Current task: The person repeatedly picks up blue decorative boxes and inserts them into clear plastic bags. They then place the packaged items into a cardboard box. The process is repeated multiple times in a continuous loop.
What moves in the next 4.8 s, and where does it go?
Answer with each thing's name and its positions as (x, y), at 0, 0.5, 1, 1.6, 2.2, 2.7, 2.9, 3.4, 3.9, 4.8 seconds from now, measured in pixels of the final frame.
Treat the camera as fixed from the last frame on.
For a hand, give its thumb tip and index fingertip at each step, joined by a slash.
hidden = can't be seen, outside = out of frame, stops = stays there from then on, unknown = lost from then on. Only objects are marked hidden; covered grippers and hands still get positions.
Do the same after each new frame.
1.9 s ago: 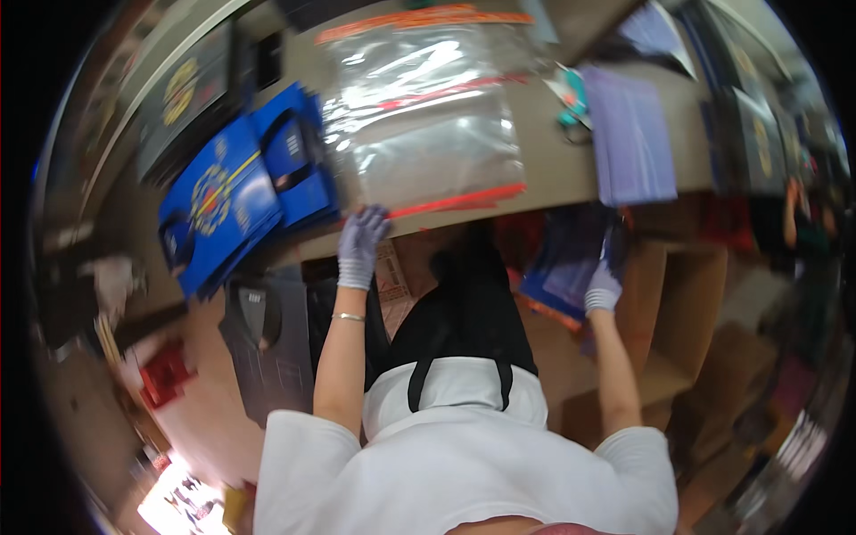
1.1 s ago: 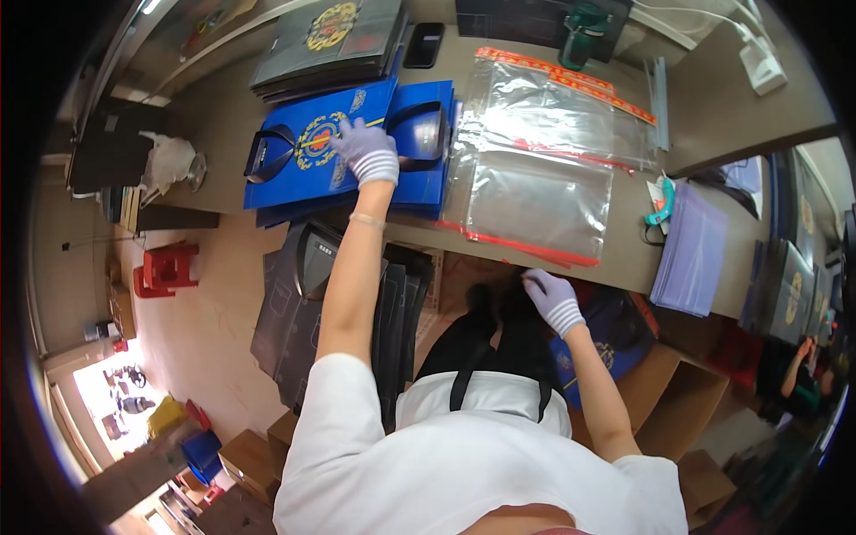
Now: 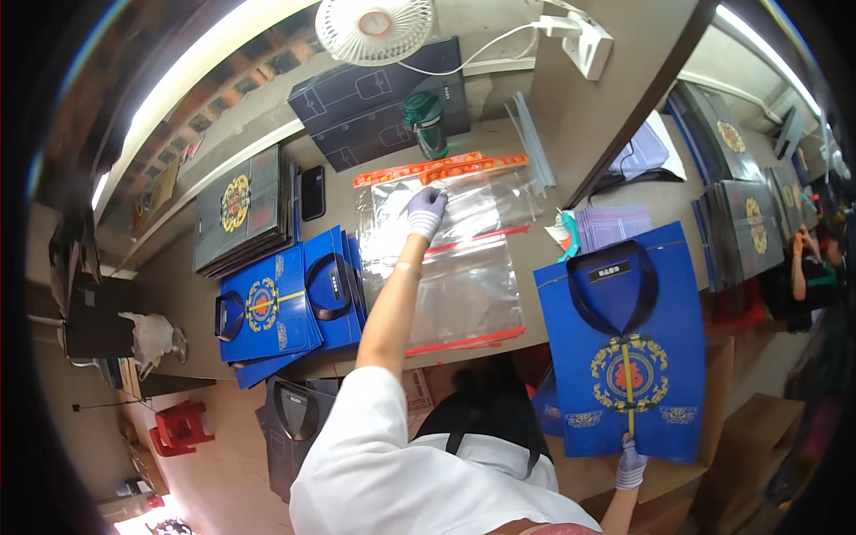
blue paper shirt with gold emblem: (625, 348) (541, 255) (567, 244) (629, 316) (592, 368) (579, 351) (582, 397) (526, 405) (547, 367) (506, 356)
clear plastic bag with orange header: (471, 203) (429, 199) (433, 200) (442, 211) (442, 239) (433, 234) (434, 244) (446, 256) (442, 250) (450, 257)
left hand: (448, 199)/(445, 200) (377, 163)/(366, 173) (440, 241)/(442, 233) (449, 240)/(447, 241) (488, 289)/(489, 297) (440, 241)/(441, 242) (472, 278)/(473, 280) (458, 277)/(454, 273) (442, 314)/(438, 305) (433, 315)/(435, 315)
right hand: (630, 437)/(633, 428) (571, 336)/(573, 333) (597, 322)/(600, 314) (641, 401)/(648, 393) (613, 447)/(624, 433) (605, 429)/(610, 420) (636, 457)/(637, 437) (594, 439)/(589, 422) (594, 422)/(598, 405) (542, 438)/(544, 448)

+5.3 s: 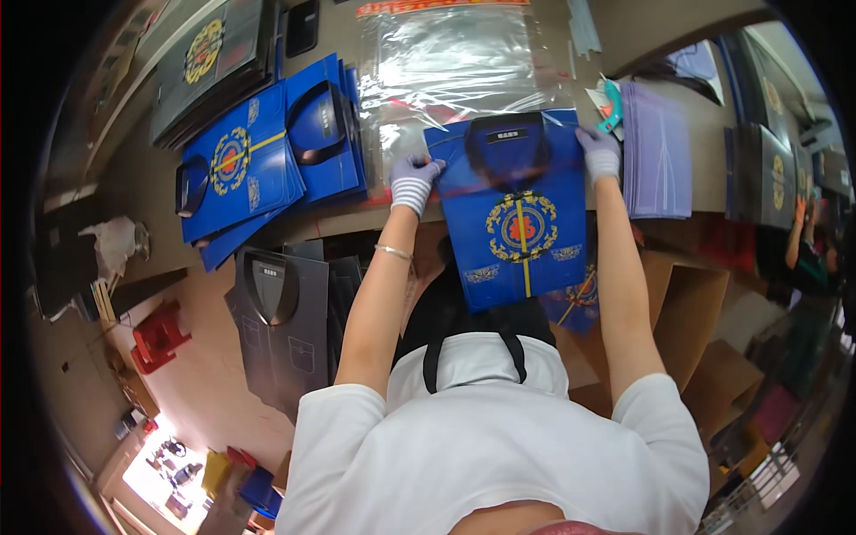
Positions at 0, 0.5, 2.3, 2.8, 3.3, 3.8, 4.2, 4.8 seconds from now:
blue paper shirt with gold emblem: (515, 214) (508, 179) hidden (468, 106) (481, 115) (483, 92) (460, 101) (452, 114)
clear plastic bag with orange header: (475, 100) (508, 169) (514, 37) (470, 109) (483, 119) (484, 95) (462, 101) (452, 114)
lavender paper trousers: (659, 151) (659, 151) (659, 151) (659, 151) (660, 179) (552, 250) (533, 262) (519, 281)
thin red adhesive backing strip: hidden hidden hidden hidden (539, 198) (580, 167) (555, 188) (554, 192)
left hand: (442, 162)/(433, 166) (472, 283)/(469, 276) (487, 250)/(495, 254) (469, 277)/(475, 275) (483, 227)/(483, 220) (500, 167)/(499, 162) (469, 183)/(467, 177) (461, 191)/(459, 184)
right hand: (577, 131)/(582, 129) (578, 275)/(575, 271) (552, 142)/(552, 131) (598, 203)/(584, 224) (643, 236)/(635, 236) (536, 310)/(530, 319) (549, 303)/(535, 305) (529, 335)/(524, 318)

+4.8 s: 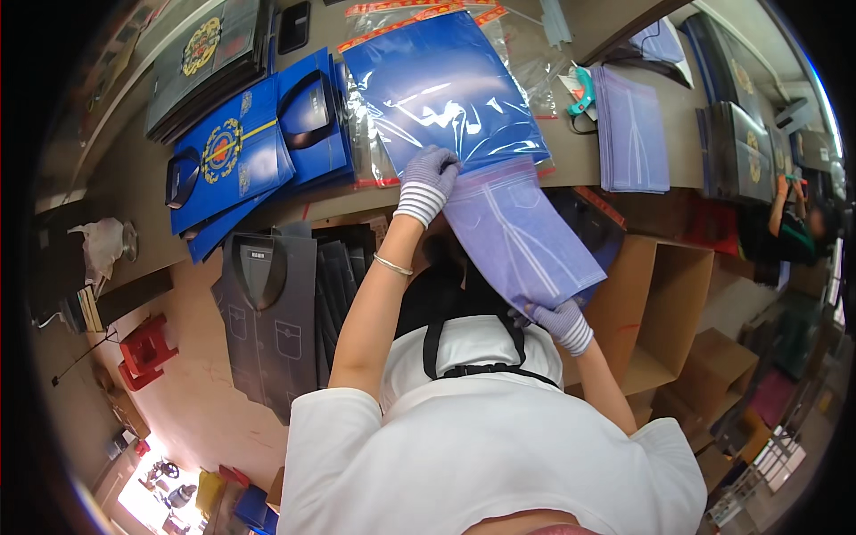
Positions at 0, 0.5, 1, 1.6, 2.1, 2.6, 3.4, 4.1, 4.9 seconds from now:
blue paper shirt with gold emblem: (444, 96) (443, 99) (435, 121) (447, 128) (443, 134) (443, 133) (439, 128) (422, 113) (445, 88)
clear plastic bag with orange header: (444, 96) (443, 99) (435, 121) (447, 128) (443, 136) (444, 135) (438, 128) (422, 107) (444, 79)
lavender paper trousers: (519, 234) (526, 216) (440, 107) (444, 114) (440, 118) (444, 117) (438, 116) (418, 103) (439, 83)
thin red adhesive backing strip: (543, 166) (522, 182) (501, 198) (482, 205) (602, 207) hidden hidden hidden hidden
left hand: (454, 167)/(452, 161) (453, 175)/(452, 170) (438, 186)/(437, 181) (411, 225)/(422, 228) (400, 227)/(405, 228) (410, 232)/(418, 232) (385, 216)/(409, 208) (365, 208)/(380, 201) (404, 202)/(386, 175)
right hand: (529, 307)/(521, 291) (539, 282)/(530, 275) (489, 216)/(486, 206) (428, 232)/(428, 225) (629, 212)/(634, 205) (573, 264)/(576, 261) (499, 287)/(499, 272) (523, 145)/(517, 143) (488, 76)/(510, 78)

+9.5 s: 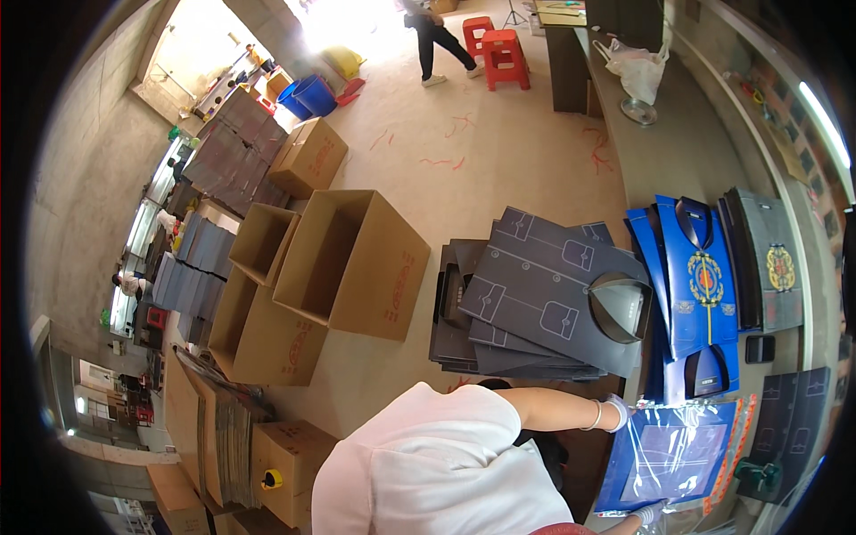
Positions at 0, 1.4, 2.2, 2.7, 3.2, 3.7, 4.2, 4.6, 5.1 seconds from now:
blue paper shirt with gold emblem: (671, 455) (667, 457) outside outside (500, 534) outside stops
clear plastic bag with orange header: (677, 455) (672, 457) outside outside (500, 533) outside stops
lavender paper trousers: (677, 459) (674, 460) outside outside outside outside stops
left hand: (607, 427)/(634, 408) (603, 428)/(630, 406) (607, 418)/(611, 423) (582, 442)/(579, 445) (633, 422)/(647, 422) (671, 325)/(674, 317) (664, 315)/(680, 306) (676, 253)/(662, 251) (702, 270)/(702, 267)
right hand: (669, 496)/(655, 506) (669, 497)/(652, 505) outside outside (519, 511)/(517, 510) (538, 485)/(540, 480) (551, 478)/(553, 473) (526, 489)/(529, 485) (549, 495)/(553, 489)

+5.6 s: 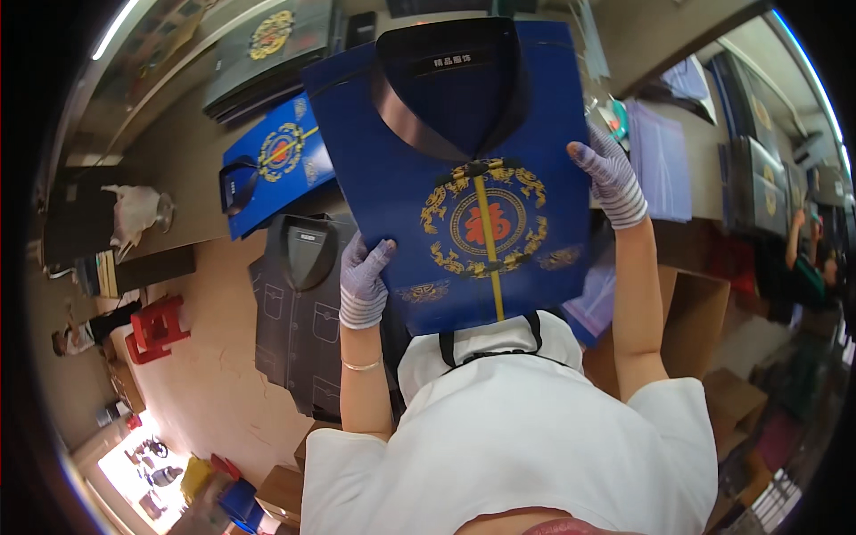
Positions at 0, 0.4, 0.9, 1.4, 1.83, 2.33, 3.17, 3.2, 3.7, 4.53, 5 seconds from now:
blue paper shirt with gold emblem: (468, 187) (515, 221) (573, 217) (665, 176) (660, 217) (639, 199) (656, 208) (652, 214) (601, 208) (542, 281) (554, 256)
clear plastic bag with orange header: (526, 105) (526, 105) (526, 105) (526, 105) (522, 106) (487, 107) (488, 95) (488, 93) (481, 90) (485, 112) (483, 112)
left hand: (391, 244)/(391, 222) (481, 193)/(393, 139) (498, 199)/(477, 159) (595, 215)/(600, 212) (497, 117)/(477, 124) (414, 55)/(411, 59) (492, 149)/(491, 153) (491, 147)/(491, 151) (463, 114)/(459, 111) (472, 141)/(467, 141) (478, 187)/(473, 166)
right hand: (576, 148)/(566, 129) (607, 215)/(607, 193) (661, 227)/(656, 206) (660, 290)/(667, 274) (653, 308)/(661, 305) (644, 295)/(650, 290) (668, 308)/(673, 300) (668, 313)/(673, 305) (627, 304)/(633, 294) (622, 320)/(611, 307) (608, 317)/(606, 312)

